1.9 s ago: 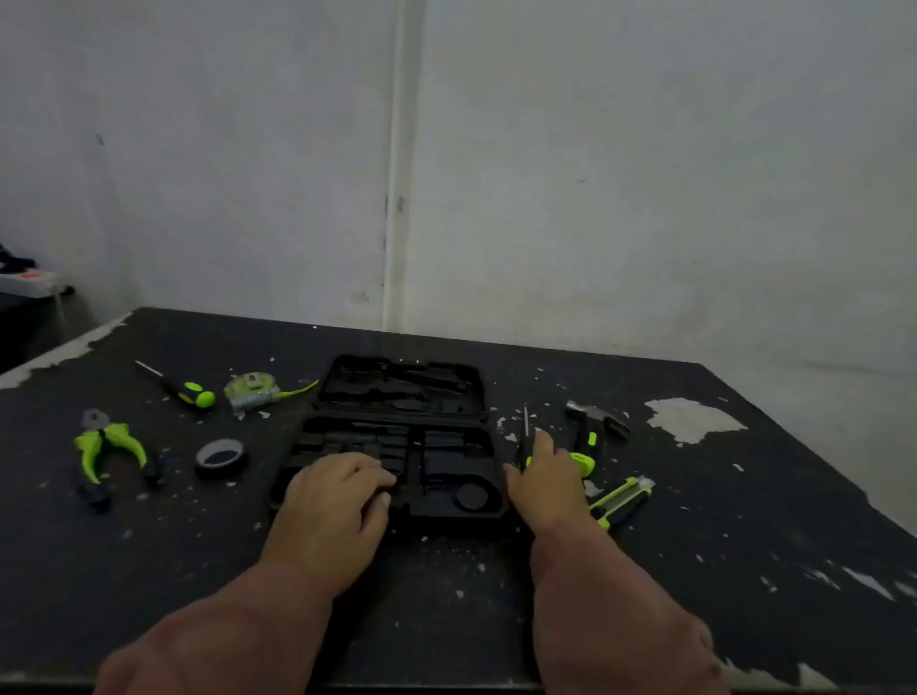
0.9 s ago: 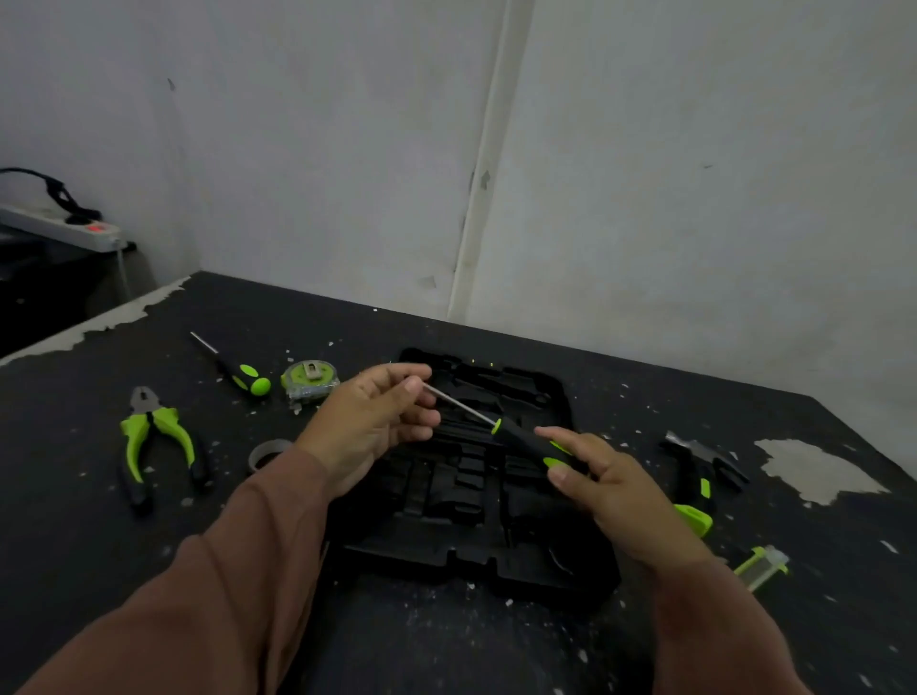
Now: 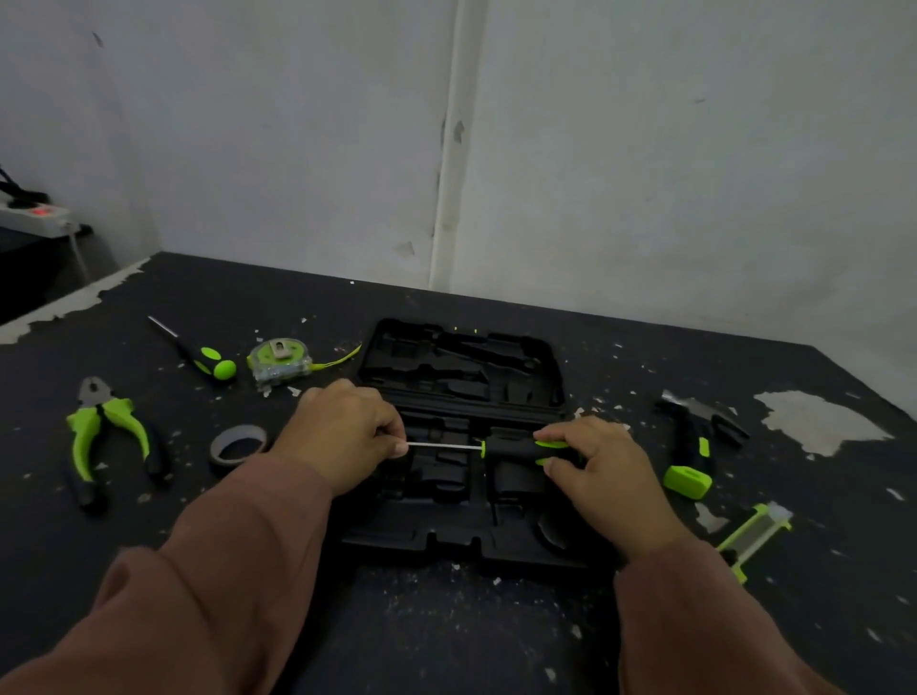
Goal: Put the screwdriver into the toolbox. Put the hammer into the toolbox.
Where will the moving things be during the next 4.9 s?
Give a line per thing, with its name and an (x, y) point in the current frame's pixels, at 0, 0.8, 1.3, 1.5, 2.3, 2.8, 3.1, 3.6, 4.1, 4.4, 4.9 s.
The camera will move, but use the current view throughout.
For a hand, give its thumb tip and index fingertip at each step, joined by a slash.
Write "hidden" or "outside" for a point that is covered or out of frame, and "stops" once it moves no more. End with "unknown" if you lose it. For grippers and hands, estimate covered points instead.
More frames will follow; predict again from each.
small claw hammer: (695, 441) (695, 441) (695, 441) (695, 441) (689, 423) (623, 358) (574, 384) (545, 382) (513, 331) (499, 349) (500, 354)
left hand: (412, 430)/(409, 430) (394, 420)/(400, 425) (389, 424)/(399, 422) (482, 424)/(471, 401) (536, 440)/(527, 421) (617, 389)/(640, 390) (589, 410)/(596, 406) (533, 409)/(544, 380) (463, 333)/(458, 309) (453, 351)/(450, 328) (447, 346)/(448, 330)
right hand: (545, 461)/(528, 435) (521, 461)/(538, 464) (541, 459)/(539, 453) (651, 430)/(638, 444) (691, 430)/(691, 434) (621, 414)/(594, 373) (580, 441)/(570, 397) (592, 377)/(582, 336) (550, 341)/(560, 323) (537, 355)/(548, 338) (541, 361)/(544, 351)

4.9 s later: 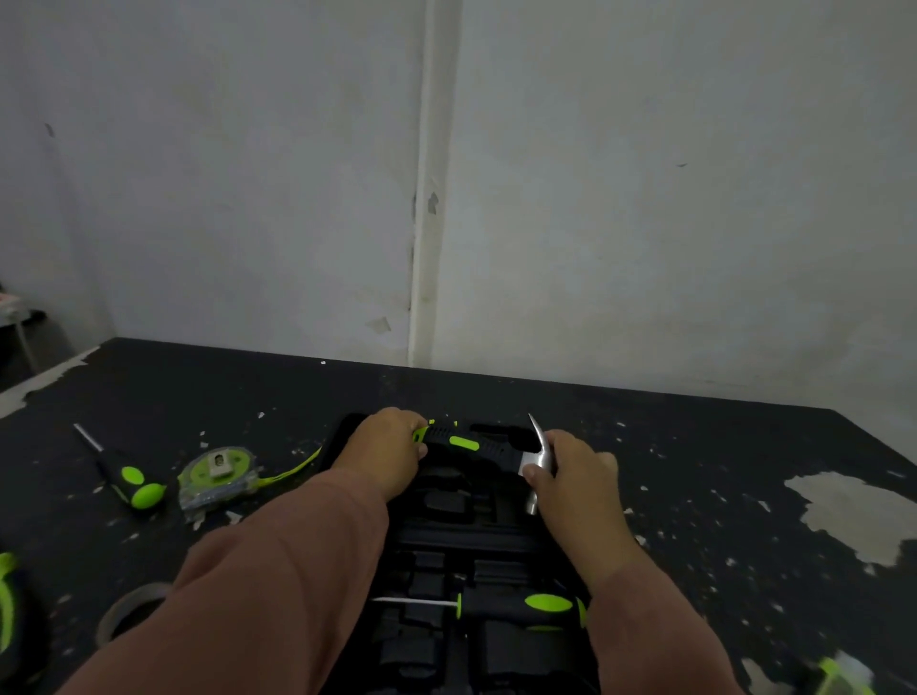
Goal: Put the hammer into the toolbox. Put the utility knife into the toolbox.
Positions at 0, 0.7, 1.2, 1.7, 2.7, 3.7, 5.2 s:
green and black utility knife: (841, 679) (841, 679) (841, 679) (841, 679) (841, 679) (841, 679) (589, 611)
left hand: (422, 444)/(424, 422) (413, 428)/(424, 422) (407, 436)/(419, 427) (418, 424)/(392, 402) (418, 422)/(402, 408) (555, 576)/(554, 535) outside/(630, 691)
right hand: (532, 460)/(535, 446) (522, 462)/(525, 480) (512, 471)/(516, 478) (514, 470)/(513, 460) (500, 473)/(519, 447) (565, 538)/(564, 542) outside

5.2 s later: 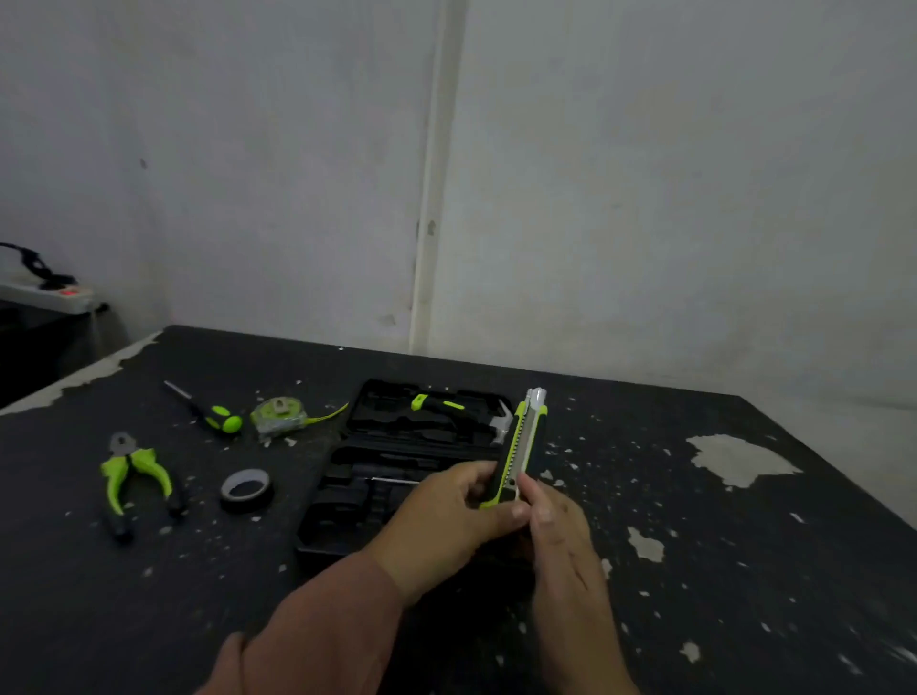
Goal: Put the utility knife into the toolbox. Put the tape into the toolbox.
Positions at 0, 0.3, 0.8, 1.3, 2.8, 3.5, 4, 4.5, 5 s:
green and black utility knife: (517, 451) (455, 448) (395, 513) (395, 523) (381, 532) (374, 532) (367, 517) stops
roll of black tape: (246, 490) (246, 490) (246, 490) (246, 490) (246, 490) (246, 490) (246, 490) (265, 459) (456, 522)
left hand: (529, 508)/(533, 478) (437, 496)/(448, 440) (356, 542)/(390, 482) (351, 531)/(386, 486) (382, 596)/(366, 570) (391, 554)/(384, 523) (229, 518)/(245, 511) (239, 511)/(241, 504) (442, 505)/(446, 495)
right hand: (535, 496)/(506, 466) (512, 466)/(490, 437) (437, 525)/(423, 488) (447, 534)/(426, 506) (394, 562)/(408, 536) (392, 556)/(410, 538) (274, 492)/(259, 463) (263, 480)/(271, 465) (444, 556)/(455, 534)

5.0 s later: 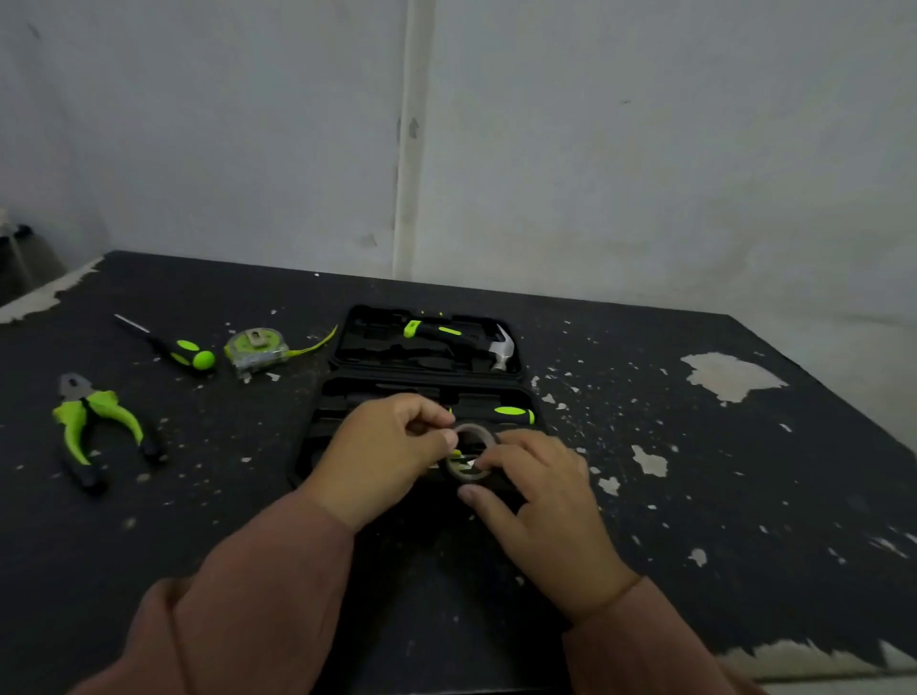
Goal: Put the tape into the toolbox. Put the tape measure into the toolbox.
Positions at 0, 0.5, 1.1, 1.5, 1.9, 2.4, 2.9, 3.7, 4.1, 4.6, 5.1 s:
roll of black tape: (470, 451) (532, 454) (520, 469) (518, 468) (518, 469) (516, 468) hidden hidden hidden hidden hidden
green tape measure: (256, 348) (256, 348) (256, 348) (256, 348) (256, 348) (256, 348) (256, 348) (264, 340) (286, 310) (371, 307) (380, 313)
left hand: (454, 435)/(459, 425) (523, 440)/(531, 428) (510, 454)/(527, 431) (514, 461)/(522, 431) (516, 465)/(525, 436) (509, 464)/(521, 440) (340, 325)/(355, 318) (251, 351)/(255, 329) (273, 316)/(257, 282) (368, 319)/(348, 260) (373, 313)/(369, 266)
right hand: (462, 488)/(471, 464) (545, 470)/(535, 458) (536, 474)/(521, 477) (528, 484)/(523, 473) (511, 495)/(520, 505) (512, 498)/(515, 497) (372, 403)/(374, 392) (291, 341)/(293, 341) (300, 276)/(307, 294) (398, 283)/(403, 301) (405, 301)/(410, 316)

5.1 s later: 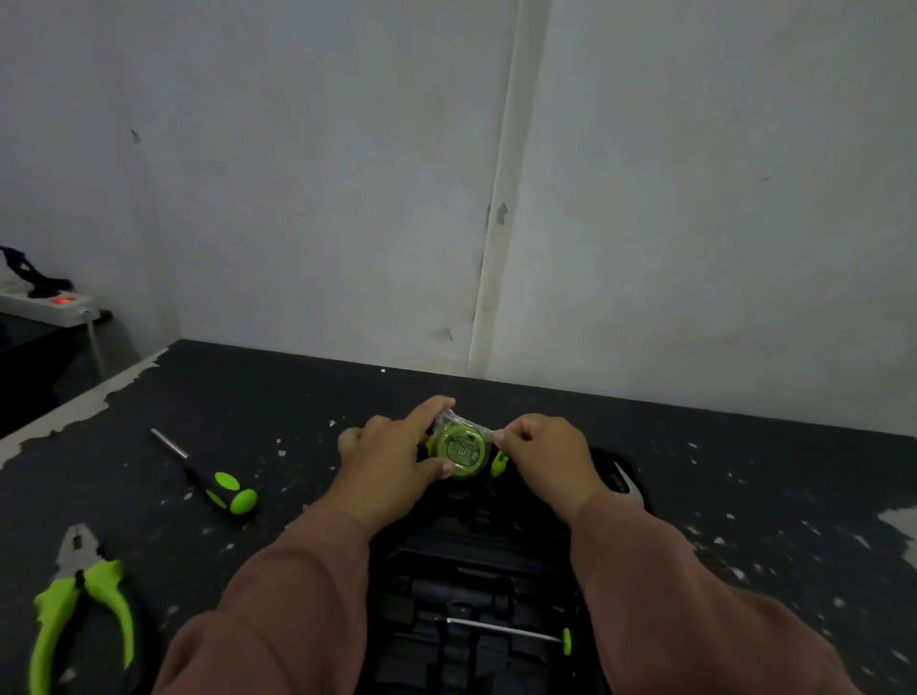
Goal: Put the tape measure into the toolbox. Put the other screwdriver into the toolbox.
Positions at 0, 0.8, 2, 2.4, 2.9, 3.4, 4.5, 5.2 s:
black and green screwdriver: (205, 477) (205, 477) (205, 477) (205, 477) (205, 477) (205, 477) (251, 479) (493, 518)
left hand: (454, 448)/(451, 385) (449, 450)/(443, 399) (461, 463)/(469, 441) (465, 460)/(469, 436) (464, 471)/(466, 436) (395, 498)/(404, 469) (252, 471)/(278, 501) (462, 561)/(503, 505)
right hand: (495, 430)/(499, 448) (479, 450)/(468, 419) (534, 440)/(528, 441) (555, 452)/(534, 446) (556, 451)/(547, 450) (510, 487)/(508, 475) (255, 497)/(264, 485) (592, 521)/(561, 488)

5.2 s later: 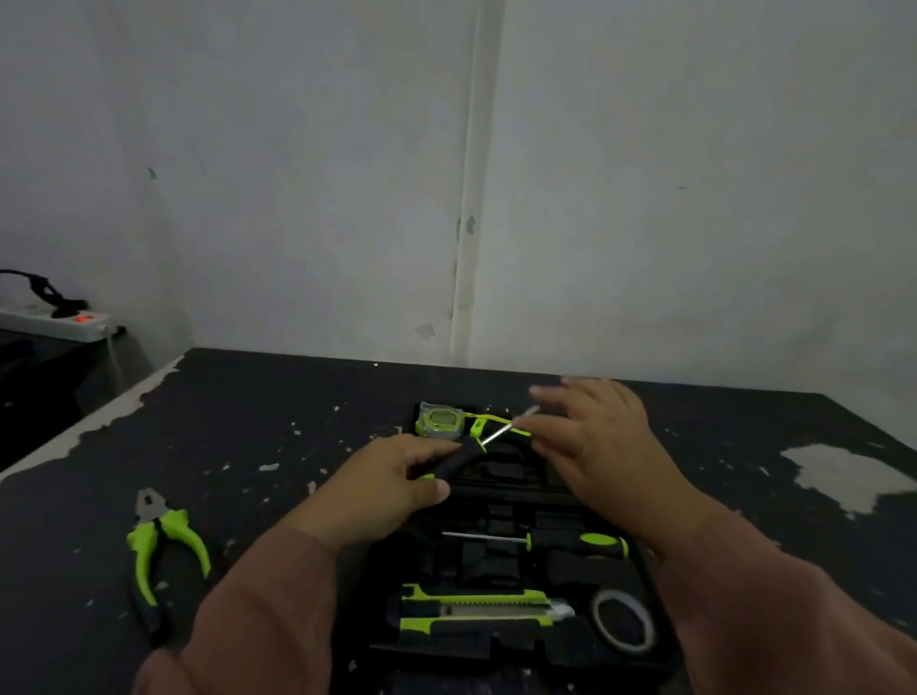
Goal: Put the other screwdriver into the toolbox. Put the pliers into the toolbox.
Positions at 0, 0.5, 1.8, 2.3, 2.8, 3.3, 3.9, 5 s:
black and green screwdriver: (470, 451) (477, 502) (475, 516) (477, 517) (478, 519) (475, 516) (452, 530) (452, 530)
green and black pliers: (160, 543) (160, 543) (160, 543) (160, 543) (160, 543) (160, 543) (160, 543) (287, 470)
left hand: (449, 481)/(476, 441) (449, 502)/(474, 468) (437, 479)/(446, 480) (429, 493)/(404, 459) (422, 494)/(415, 471) (421, 489)/(404, 468) (246, 497)/(264, 478) (253, 468)/(267, 463)
right hand: (538, 444)/(517, 427) (552, 504)/(535, 497) (535, 525)/(526, 512) (518, 530)/(518, 516) (520, 537)/(515, 511) (523, 543)/(513, 500) (282, 561)/(271, 516) (307, 470)/(300, 474)

